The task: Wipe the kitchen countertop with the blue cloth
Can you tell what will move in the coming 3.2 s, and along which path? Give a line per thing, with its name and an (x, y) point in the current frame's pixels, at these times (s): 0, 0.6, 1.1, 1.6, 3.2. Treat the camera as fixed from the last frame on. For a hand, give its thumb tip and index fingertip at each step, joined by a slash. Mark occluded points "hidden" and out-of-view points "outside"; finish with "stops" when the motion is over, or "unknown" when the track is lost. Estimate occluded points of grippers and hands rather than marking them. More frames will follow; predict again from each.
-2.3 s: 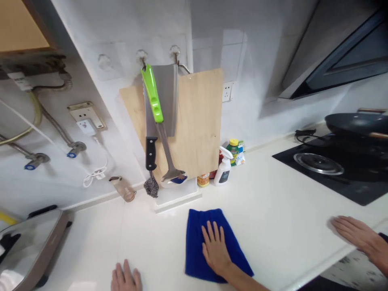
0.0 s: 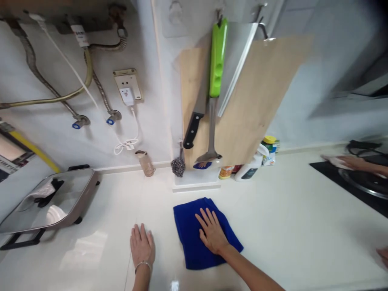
blue cloth: (204, 232) (273, 248) (219, 262) (208, 256) (212, 257)
left hand: (148, 233)/(142, 225) (151, 232)/(143, 224) (165, 242)/(162, 228) (217, 270)/(216, 247) (245, 288)/(223, 248)
right hand: (202, 230)/(196, 214) (266, 250)/(268, 233) (206, 263)/(210, 240) (218, 262)/(209, 243) (257, 265)/(249, 249)

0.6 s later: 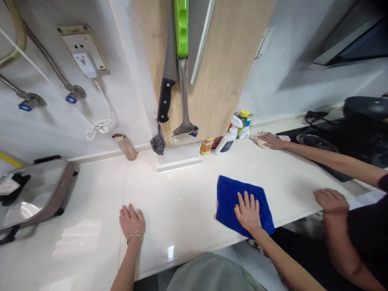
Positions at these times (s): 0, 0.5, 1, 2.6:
blue cloth: (242, 205) (200, 224) (191, 221) (194, 221)
left hand: (138, 212)/(129, 206) (152, 217)/(148, 207) (198, 230)/(197, 213) (220, 238)/(203, 212)
right hand: (237, 208)/(239, 195) (190, 227)/(193, 209) (200, 224)/(191, 211) (230, 220)/(224, 209)

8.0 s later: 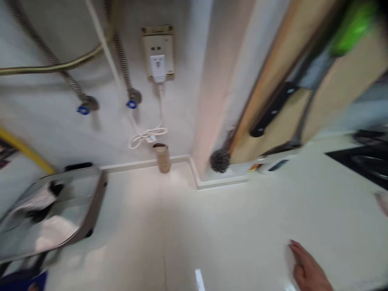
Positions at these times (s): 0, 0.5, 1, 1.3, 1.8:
blue cloth: hidden hidden (213, 216) (261, 225) (261, 225)
right hand: (297, 266)/(290, 244) (304, 261)/(295, 237) (306, 261)/(298, 237) (315, 258)/(312, 240) (299, 250)/(288, 230)

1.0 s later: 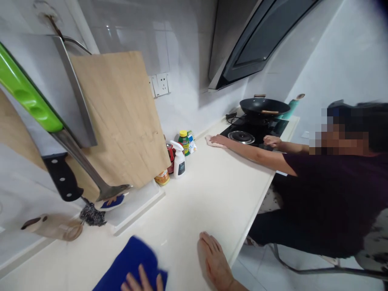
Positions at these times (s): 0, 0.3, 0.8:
blue cloth: (133, 271) (176, 246) (176, 246)
left hand: (166, 269)/(155, 253) (195, 246)/(187, 229) (152, 273)/(145, 259)
right hand: (210, 257)/(199, 240) (212, 251)/(206, 237) (205, 249)/(196, 234)

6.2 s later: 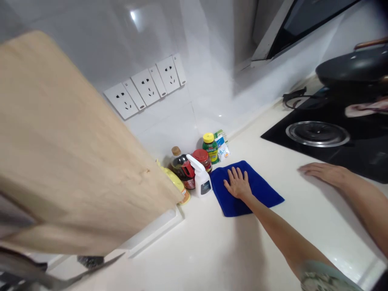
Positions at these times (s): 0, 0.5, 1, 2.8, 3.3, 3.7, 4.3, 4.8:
blue cloth: (244, 189) (252, 251) (240, 287) (212, 233) (211, 280) (213, 279) outside outside
right hand: (226, 181)/(229, 170) (229, 233)/(231, 216) (235, 271)/(227, 250) (201, 224)/(200, 209) (214, 275)/(210, 250) (266, 281)/(255, 257) (228, 286)/(219, 266) (204, 268)/(195, 249)

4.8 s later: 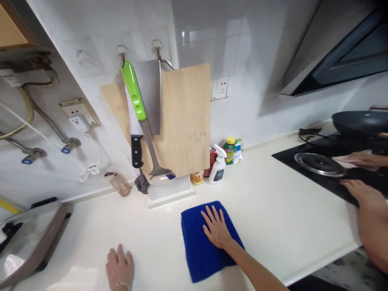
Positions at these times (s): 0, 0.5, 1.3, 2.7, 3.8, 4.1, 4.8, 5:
blue cloth: (209, 240) (189, 231) (151, 246) (190, 243) (279, 252) (274, 233) (213, 261) (199, 273)
left hand: (125, 253)/(119, 248) (128, 254)/(120, 248) (127, 257)/(120, 249) (130, 255)/(122, 247) outside outside (177, 282)/(173, 259) (191, 266)/(188, 246)
right hand: (206, 227)/(202, 212) (182, 222)/(183, 207) (145, 241)/(141, 226) (186, 239)/(184, 222) (275, 244)/(267, 226) (269, 225)/(266, 211) (206, 250)/(206, 230) (196, 260)/(191, 240)

